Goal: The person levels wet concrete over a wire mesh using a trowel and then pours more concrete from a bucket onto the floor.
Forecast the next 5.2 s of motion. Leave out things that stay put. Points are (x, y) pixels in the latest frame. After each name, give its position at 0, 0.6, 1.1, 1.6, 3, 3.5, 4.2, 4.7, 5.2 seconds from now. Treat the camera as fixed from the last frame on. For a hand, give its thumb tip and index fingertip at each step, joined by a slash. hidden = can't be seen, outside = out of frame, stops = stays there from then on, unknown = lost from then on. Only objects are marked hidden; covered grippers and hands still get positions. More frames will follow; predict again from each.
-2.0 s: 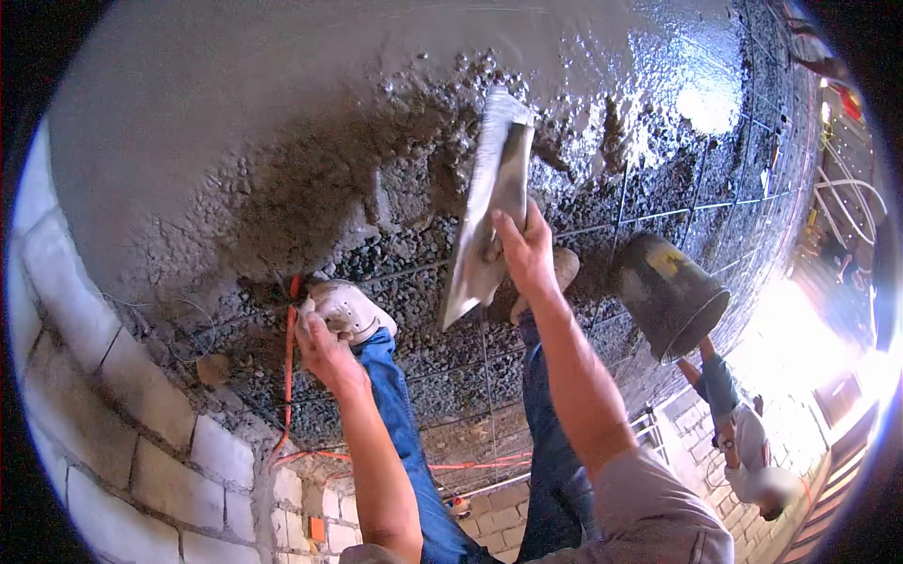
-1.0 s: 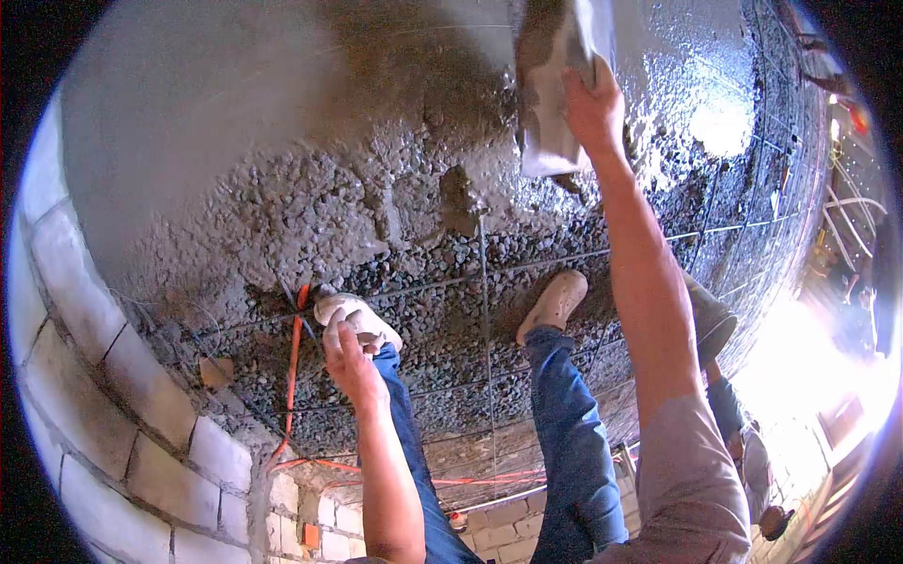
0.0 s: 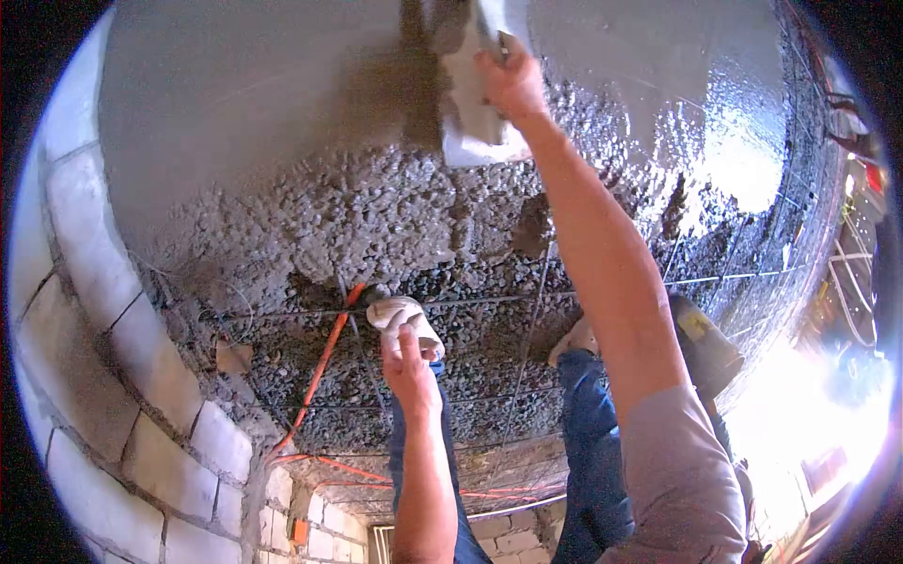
rectangular metal finishing trowel: (483, 70) (483, 59) (670, 125) (641, 95) (245, 90) outside (689, 102) (728, 189) (728, 240)
left hand: (402, 324)/(405, 312) (408, 324)/(404, 309) (484, 315)/(467, 304) (479, 314)/(466, 303) (387, 320)/(396, 309) (430, 307)/(434, 297) (509, 303)/(494, 294) (533, 305)/(518, 300) (536, 314)/(526, 311)
right hand: (478, 53)/(491, 37) (466, 39)/(481, 28) (682, 115)/(686, 116) (650, 84)/(647, 79) (221, 102)/(231, 68) outside (694, 92)/(700, 88) (736, 186)/(737, 188) (740, 237)/(740, 231)

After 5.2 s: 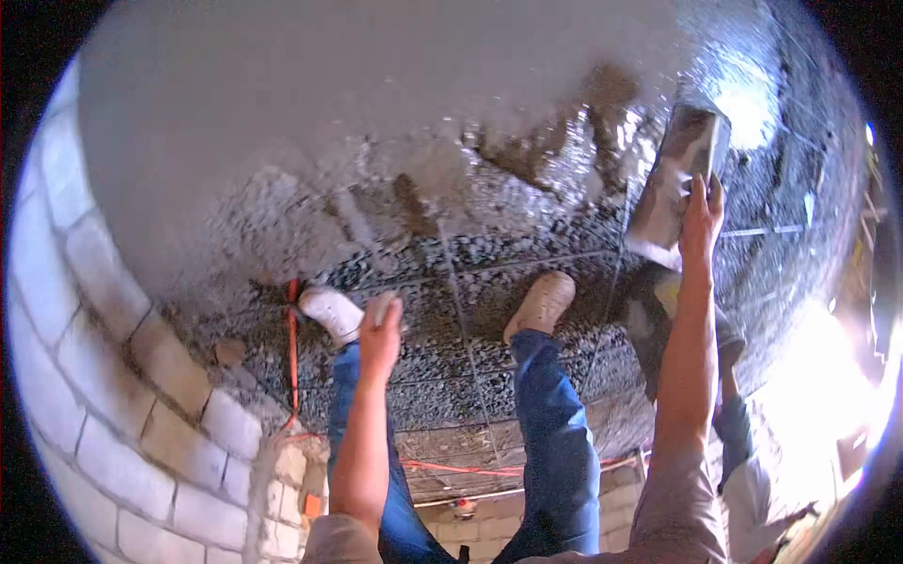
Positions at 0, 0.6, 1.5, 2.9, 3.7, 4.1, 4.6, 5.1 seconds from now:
rectangular metal finishing trowel: (679, 183) (659, 177) (705, 457) hidden hidden hidden (837, 110) (831, 122)
left hand: (396, 302)/(396, 298) (369, 340)/(376, 330) (649, 494)/(636, 466) unknown
right hand: (695, 177)/(699, 170) (648, 213)/(660, 172) (712, 460)/(715, 455) unknown

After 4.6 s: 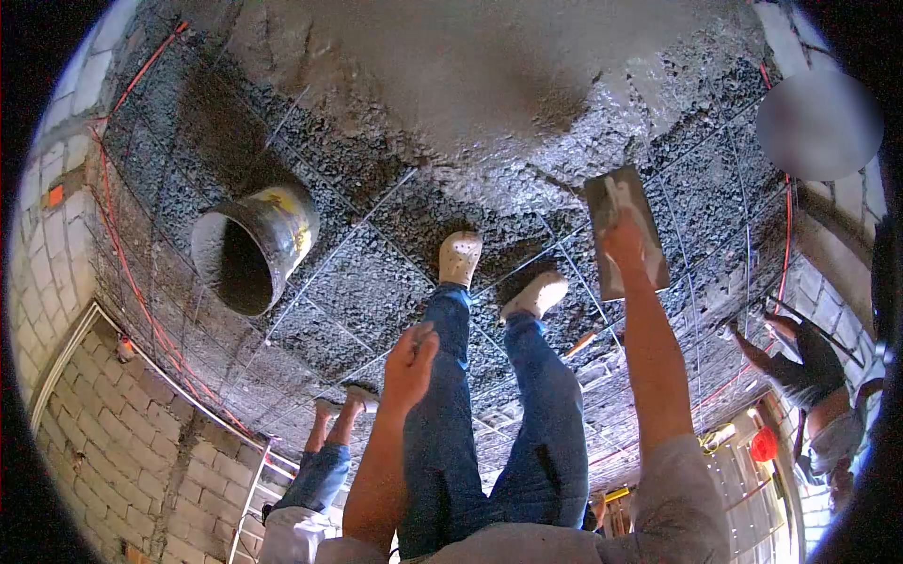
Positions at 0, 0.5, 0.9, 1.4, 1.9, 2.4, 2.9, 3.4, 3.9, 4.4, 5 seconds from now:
rectangular metal finishing trowel: (625, 233) (594, 244) (534, 265) (526, 258) (611, 265) (643, 268) (643, 249) (652, 260) stops
cement-stained bucket with yellow label: (255, 248) (255, 248) (255, 248) (255, 248) (255, 248) (255, 248) (255, 248) (255, 248) (244, 257) (248, 267) (431, 349)
left hand: (436, 337)/(429, 324) (512, 363)/(506, 353) (538, 371)/(529, 362) (549, 376)/(540, 368) (575, 365)/(560, 357) (561, 340)/(548, 330) (451, 352)/(442, 339) (281, 361)/(292, 359) (215, 302)/(235, 293) (216, 311)/(229, 303) (275, 357)/(318, 335)
right hand: (608, 225)/(620, 207) (615, 232)/(611, 228) (570, 246)/(562, 244) (570, 242)/(562, 231) (652, 284)/(652, 276) (662, 281)/(667, 269) (639, 275)/(647, 263) (323, 241)/(336, 230) (230, 232)/(270, 221) (218, 258)/(262, 243) (539, 403)/(546, 367)

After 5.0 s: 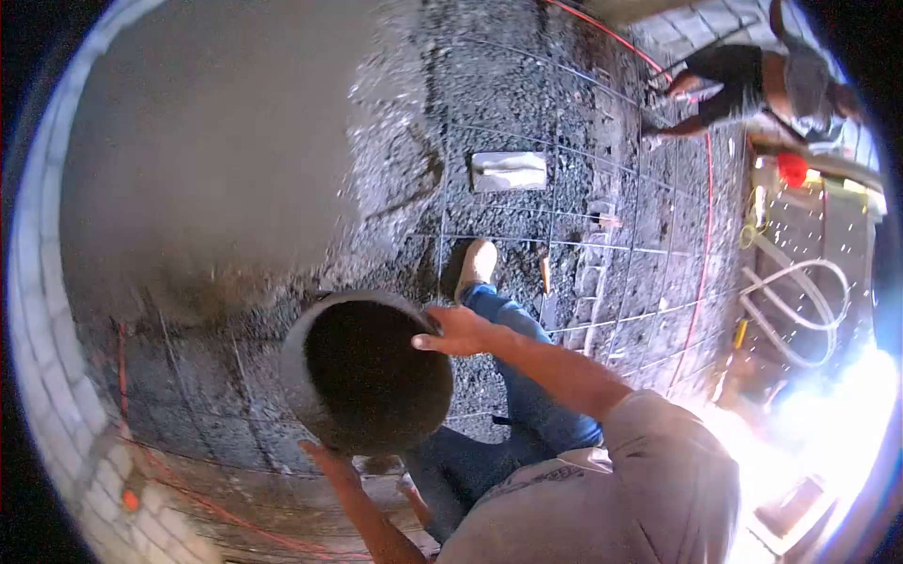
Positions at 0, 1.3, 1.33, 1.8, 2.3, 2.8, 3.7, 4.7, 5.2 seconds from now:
cement-stained bucket with yellow label: (367, 372) (543, 21) (537, 15) outside outside outside outside outside outside
left hand: (300, 445)/(324, 420) outside outside outside outside outside outside outside outside
right hand: (414, 345)/(432, 322) (607, 19)/(596, 36) (600, 13)/(589, 29) outside (539, 17)/(539, 30) (538, 12)/(530, 25) outside outside outside

